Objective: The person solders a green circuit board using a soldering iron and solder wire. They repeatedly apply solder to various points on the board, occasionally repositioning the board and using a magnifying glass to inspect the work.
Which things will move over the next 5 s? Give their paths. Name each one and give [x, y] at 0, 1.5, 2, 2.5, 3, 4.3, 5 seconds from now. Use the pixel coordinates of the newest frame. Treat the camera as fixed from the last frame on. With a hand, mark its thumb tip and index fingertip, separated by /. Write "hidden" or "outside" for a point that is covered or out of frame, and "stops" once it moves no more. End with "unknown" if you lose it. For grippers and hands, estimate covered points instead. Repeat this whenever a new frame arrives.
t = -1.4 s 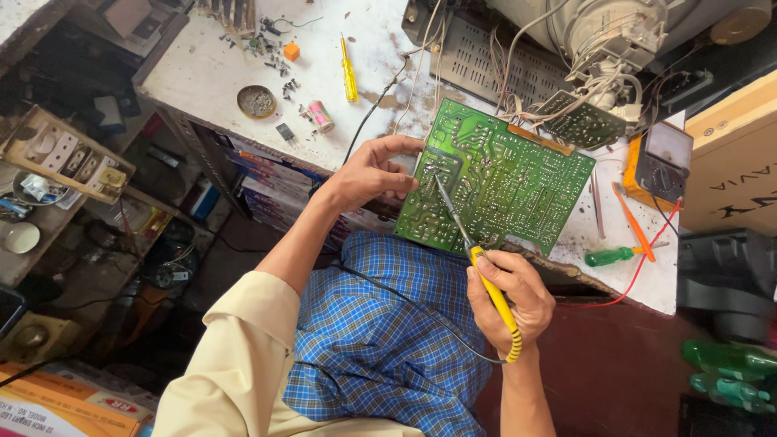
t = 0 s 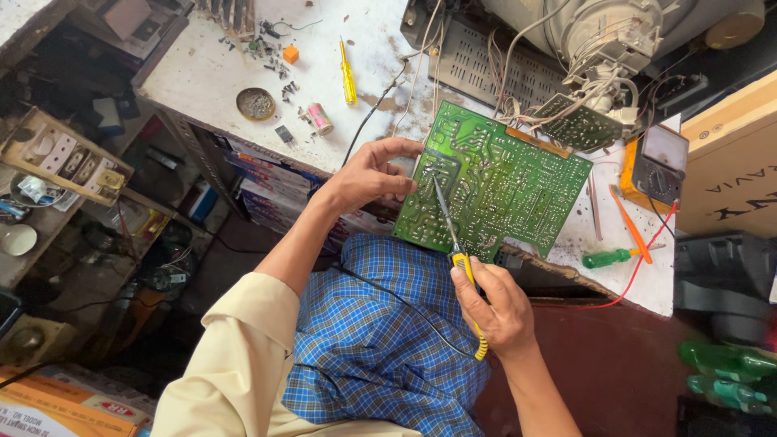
yellow-handled soldering iron: [463, 265] [484, 257] [503, 249] [490, 257] [489, 258] [513, 257] [491, 258]
right hand: [460, 277]/[454, 266] [486, 255]/[492, 248] [505, 243]/[508, 243] [496, 256]/[496, 256] [495, 259]/[497, 258] [513, 259]/[520, 250] [487, 266]/[491, 257]

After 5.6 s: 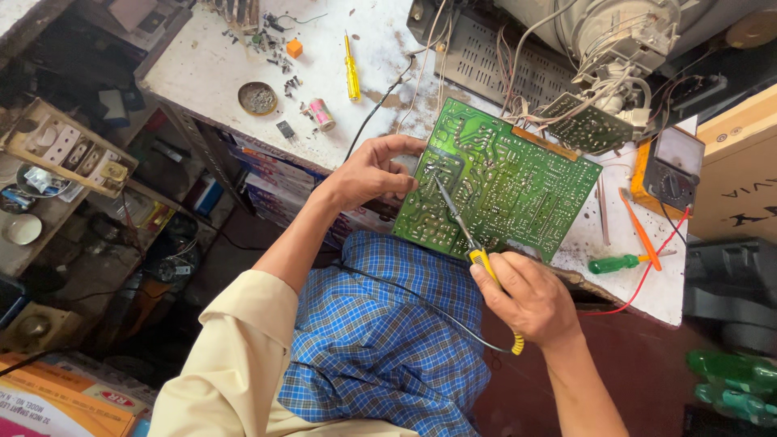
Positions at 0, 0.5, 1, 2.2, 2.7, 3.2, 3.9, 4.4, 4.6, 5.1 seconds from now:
yellow-handled soldering iron: [480, 260] [516, 254] [491, 259] [550, 314] [600, 263] [577, 229] [576, 228] [573, 232] [587, 223] [585, 292]
large green circuit board: [494, 186] [495, 185] [497, 185] [490, 182] [461, 176] [462, 180] [467, 181] stops
left hand: [414, 187]/[430, 153] [415, 186]/[431, 149] [417, 187]/[433, 151] [404, 178]/[421, 143] [382, 167]/[396, 136] [381, 171]/[395, 138] [384, 174]/[398, 141] stops
right hand: [485, 277]/[477, 266] [512, 265]/[525, 261] [497, 259]/[501, 258] [571, 314]/[558, 321] [594, 264]/[608, 252] [569, 228]/[583, 213] [564, 234]/[579, 216] [555, 245]/[563, 226] [584, 229]/[596, 212] [604, 293]/[593, 310]

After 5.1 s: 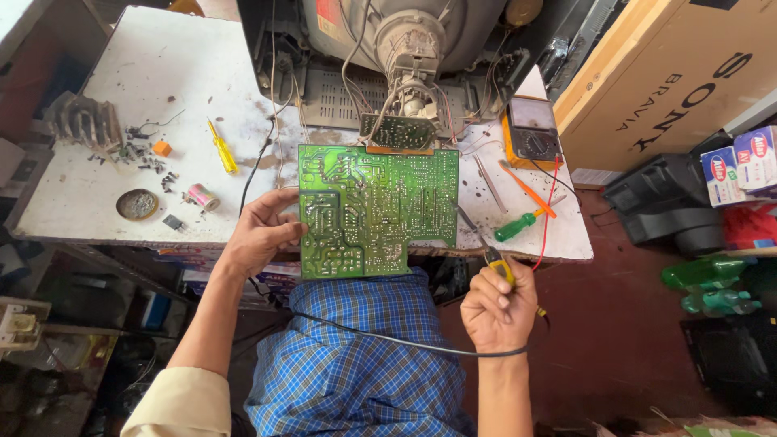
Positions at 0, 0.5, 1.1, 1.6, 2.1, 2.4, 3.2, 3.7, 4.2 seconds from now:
yellow-handled soldering iron: [499, 266] [487, 295] [383, 243] [215, 185] [216, 185] [408, 223] [440, 191] [443, 169] [450, 186]
large green circuit board: [376, 209] [388, 204] [410, 197] [425, 190] [421, 189] [415, 199] [399, 200] stops
left hand: [302, 229]/[303, 196] [311, 229]/[316, 194] [343, 230]/[347, 195] [356, 215]/[352, 182] [348, 210]/[342, 183] [347, 229]/[352, 190] [334, 229]/[336, 190] stops
right hand: [515, 260]/[509, 278] [510, 287]/[487, 280] [392, 240]/[386, 228] [206, 173]/[228, 186] [209, 171]/[229, 185] [425, 208]/[420, 219] [455, 173]/[457, 188] [450, 150]/[444, 156] [463, 168]/[457, 178]

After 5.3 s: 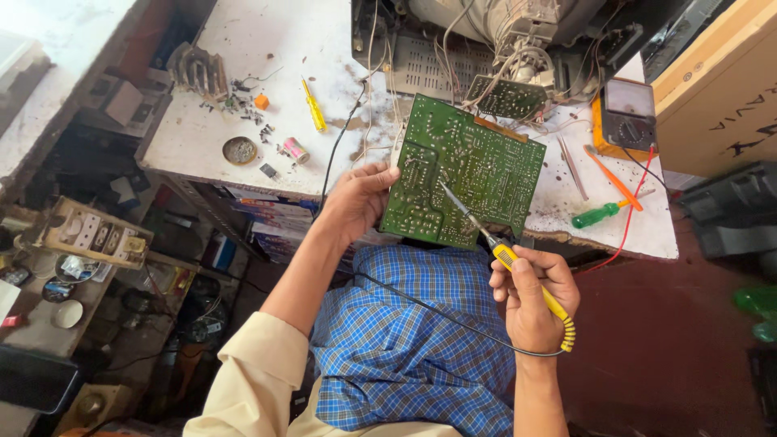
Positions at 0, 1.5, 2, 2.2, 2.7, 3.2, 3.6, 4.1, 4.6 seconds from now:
yellow-handled soldering iron: [507, 257] [494, 215] [488, 213] [487, 212] [480, 183] [455, 128] [502, 207] [509, 242] [507, 249]
left hand: [393, 171]/[403, 166] [403, 165]/[424, 168] [405, 169]/[426, 169] [406, 169]/[426, 169] [407, 167]/[426, 169] [403, 165]/[424, 164] [402, 166]/[422, 164] [386, 189]/[410, 159] [399, 165]/[406, 145]
right hand: [522, 262]/[519, 252] [503, 208]/[502, 213] [494, 205]/[497, 211] [493, 204]/[495, 212] [479, 169]/[496, 186] [439, 141]/[465, 144] [511, 196]/[512, 207] [523, 236]/[518, 244] [522, 246]/[516, 248]

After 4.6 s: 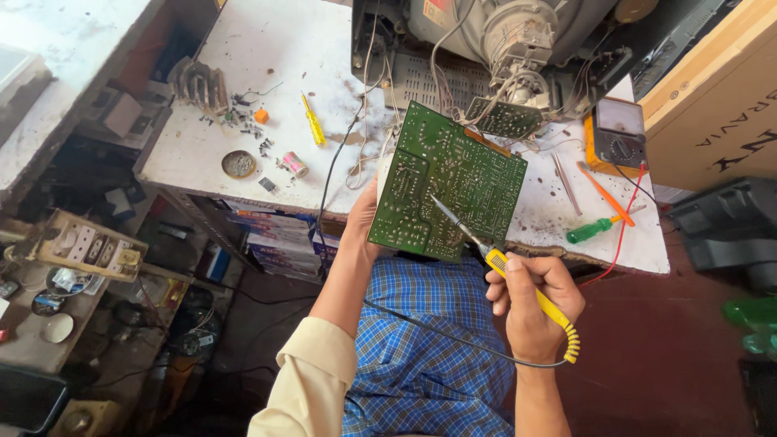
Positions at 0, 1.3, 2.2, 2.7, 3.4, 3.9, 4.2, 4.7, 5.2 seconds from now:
yellow-handled soldering iron: [500, 263] [491, 268] [560, 287] [563, 294] [517, 294] [503, 277] [536, 284] [540, 289] [490, 283]
large green circuit board: [448, 183] [452, 188] [466, 186] [466, 186] [468, 189] [475, 194] [476, 195] [449, 173] [460, 182]
left hand: [393, 179]/[400, 159] [388, 173]/[404, 170] [313, 171]/[313, 168] [292, 173]/[301, 164] [384, 208]/[379, 180] [405, 181]/[395, 161] [418, 167]/[405, 161] [389, 159]/[383, 156] [394, 171]/[394, 162]
right hand: [515, 261]/[509, 263] [509, 267]/[504, 269] [576, 292]/[573, 297] [582, 298]/[577, 305] [525, 296]/[527, 289] [513, 280]/[512, 277] [549, 289]/[546, 286] [553, 296]/[552, 291] [499, 286]/[497, 282]

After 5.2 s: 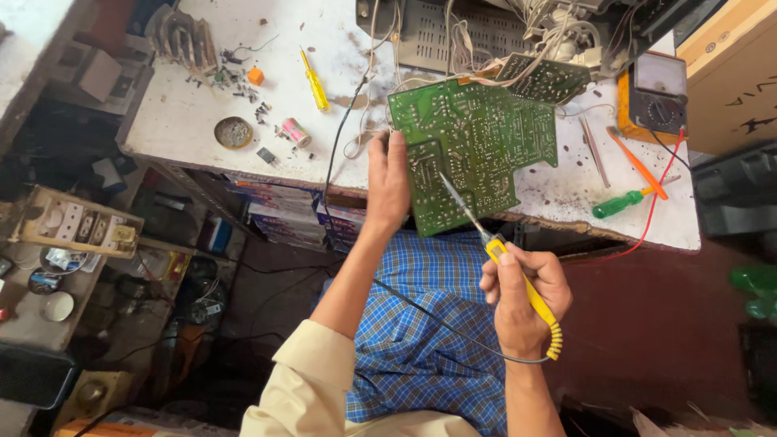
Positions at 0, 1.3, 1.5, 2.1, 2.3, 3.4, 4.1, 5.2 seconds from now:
yellow-handled soldering iron: [499, 254] [514, 242] [511, 243] [501, 249] [495, 250] [490, 255] [503, 248] [470, 260]
left hand: [399, 136]/[399, 125] [421, 181]/[401, 131] [420, 181]/[402, 133] [419, 180]/[401, 131] [419, 180]/[401, 132] [414, 181]/[395, 132] stops
right hand: [508, 257]/[506, 253] [533, 235]/[524, 247] [526, 238]/[521, 254] [513, 245]/[508, 254] [502, 247]/[499, 253] [497, 257]/[495, 258] [517, 243]/[511, 257] [479, 262]/[486, 261]

